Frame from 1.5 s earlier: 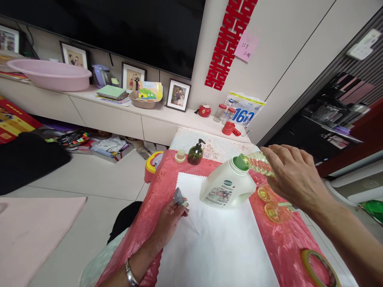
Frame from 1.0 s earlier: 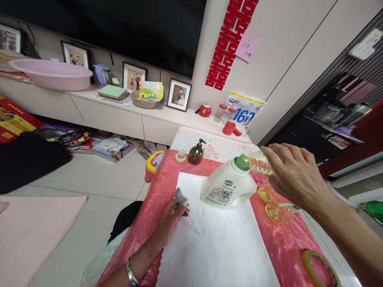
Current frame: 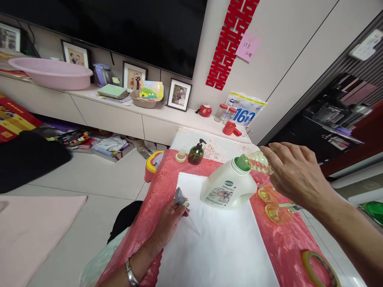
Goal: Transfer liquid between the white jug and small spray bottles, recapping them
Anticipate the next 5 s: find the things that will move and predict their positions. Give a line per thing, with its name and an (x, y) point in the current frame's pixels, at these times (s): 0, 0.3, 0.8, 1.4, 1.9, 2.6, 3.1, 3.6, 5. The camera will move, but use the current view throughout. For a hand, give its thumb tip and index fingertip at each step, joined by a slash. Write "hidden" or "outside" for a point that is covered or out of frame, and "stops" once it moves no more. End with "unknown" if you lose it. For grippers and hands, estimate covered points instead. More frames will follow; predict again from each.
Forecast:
ribbed clear spray bottle: (262, 162) (261, 161) (261, 160) (261, 159) (262, 158) (262, 157) (264, 156) (269, 220) (211, 261)
grey trigger spray head: (180, 199) (180, 198) (180, 198) (180, 198) (180, 199) (180, 198) (180, 198) (180, 198) (192, 224)
left hand: (185, 205)/(187, 201) (185, 205)/(187, 200) (185, 205)/(187, 200) (185, 205)/(187, 200) (185, 205)/(187, 201) (185, 205)/(187, 200) (185, 205)/(187, 200) (187, 204)/(187, 201) (200, 243)/(201, 227)
right hand: (274, 165)/(263, 150) (275, 164)/(263, 149) (276, 163)/(264, 150) (277, 159)/(262, 149) (278, 157)/(261, 148) (272, 155)/(261, 149) (278, 155)/(264, 148) (262, 227)/(269, 199) (205, 279)/(218, 238)

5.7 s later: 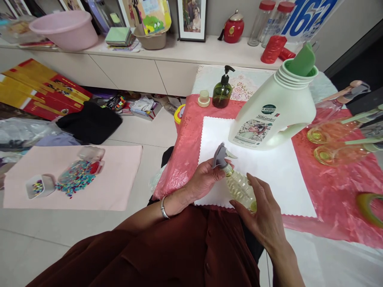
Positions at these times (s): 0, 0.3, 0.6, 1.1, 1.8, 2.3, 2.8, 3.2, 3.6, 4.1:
ribbed clear spray bottle: (241, 189) (239, 190) (239, 190) (238, 191) (235, 190) stops
left hand: (229, 173)/(230, 163) (229, 172)/(229, 164) (230, 172)/(226, 163) (228, 170)/(227, 162) stops
right hand: (235, 199)/(248, 175) (234, 198)/(248, 175) (234, 200)/(247, 176) (231, 198)/(244, 176) (230, 198)/(242, 176) (227, 197)/(237, 175) stops

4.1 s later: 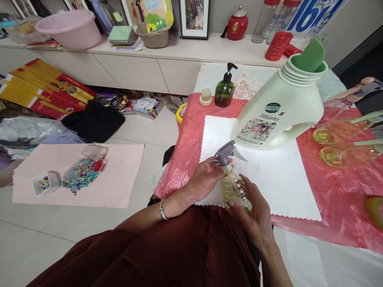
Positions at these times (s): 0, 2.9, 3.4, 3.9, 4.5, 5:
ribbed clear spray bottle: (234, 191) (245, 90) stops
grey trigger spray head: (226, 153) (261, 65) stops
smooth yellowish spray bottle: (341, 156) (341, 156) (341, 156) (354, 159) (245, 209) (242, 201)
grey spray head with pale green trigger: (376, 146) (376, 146) (376, 146) outside (270, 180) (251, 172)
left hand: (227, 169)/(228, 161) (250, 59)/(259, 46) (210, 157)/(216, 153) (210, 159)/(217, 156) (267, 188)/(276, 181) (251, 208)/(245, 181)

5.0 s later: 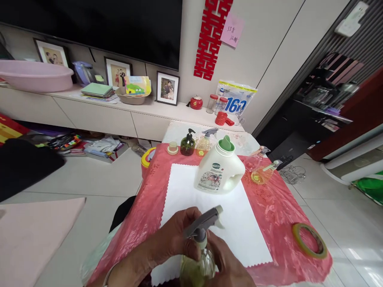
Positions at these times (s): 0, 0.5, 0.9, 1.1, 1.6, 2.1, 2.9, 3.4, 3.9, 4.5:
smooth yellowish spray bottle: (207, 260) (205, 251) (206, 243) (216, 227) (238, 191) (263, 154) (248, 146) stops
grey spray head with pale green trigger: (205, 223) (202, 218) (201, 211) (194, 210) (163, 177) (167, 189) stops
left hand: (205, 264)/(203, 233) (206, 233)/(209, 224) (204, 225)/(206, 217) (205, 226)/(200, 211) (168, 186)/(171, 180) (170, 196)/(173, 191) stops

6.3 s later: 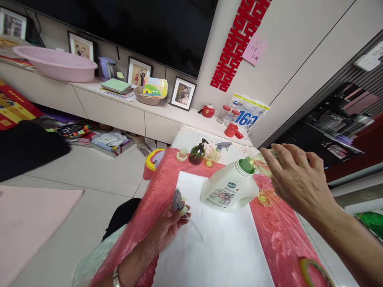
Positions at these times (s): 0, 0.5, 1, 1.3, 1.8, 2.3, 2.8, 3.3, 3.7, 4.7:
smooth yellowish spray bottle: (265, 163) (266, 162) (268, 159) (267, 158) (269, 157) (272, 155) (273, 165) (281, 206) (260, 238) (232, 259)
left hand: (182, 212)/(185, 205) (182, 212)/(184, 204) (181, 211)/(184, 204) (181, 211)/(184, 204) (181, 211)/(184, 204) (181, 211)/(184, 204) (181, 211)/(183, 204) (182, 212)/(183, 203) (184, 211)/(183, 204) (179, 203)/(177, 198)
right hand: (279, 169)/(265, 151) (280, 165)/(266, 151) (280, 161)/(265, 149) (279, 161)/(265, 150) (279, 160)/(266, 150) (283, 158)/(269, 148) (285, 171)/(273, 155) (270, 215)/(279, 187) (278, 254)/(256, 211) (224, 270)/(234, 235)

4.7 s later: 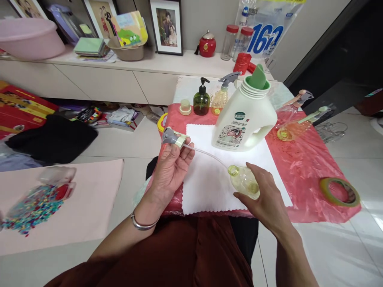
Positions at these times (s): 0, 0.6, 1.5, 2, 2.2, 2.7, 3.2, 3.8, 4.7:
smooth yellowish spray bottle: (244, 182) (232, 183) (226, 185) (225, 186) (225, 186) (226, 186) (227, 188) (225, 188) (223, 194)
grey spray head with pale green trigger: (174, 139) (192, 151) (201, 157) (205, 156) (205, 156) (206, 157) (208, 159) stops
left hand: (180, 142)/(180, 139) (202, 161)/(199, 151) (212, 169)/(209, 159) (212, 169)/(210, 159) (212, 169)/(210, 159) (214, 172)/(212, 162) (215, 172)/(215, 163) (215, 173)/(215, 164) (215, 173)/(215, 167)
right hand: (237, 189)/(246, 164) (227, 190)/(235, 164) (220, 192)/(229, 166) (220, 193)/(229, 167) (219, 193)/(229, 167) (218, 194)/(229, 167) (220, 195)/(230, 170) (220, 195)/(230, 170) (219, 197)/(224, 173)

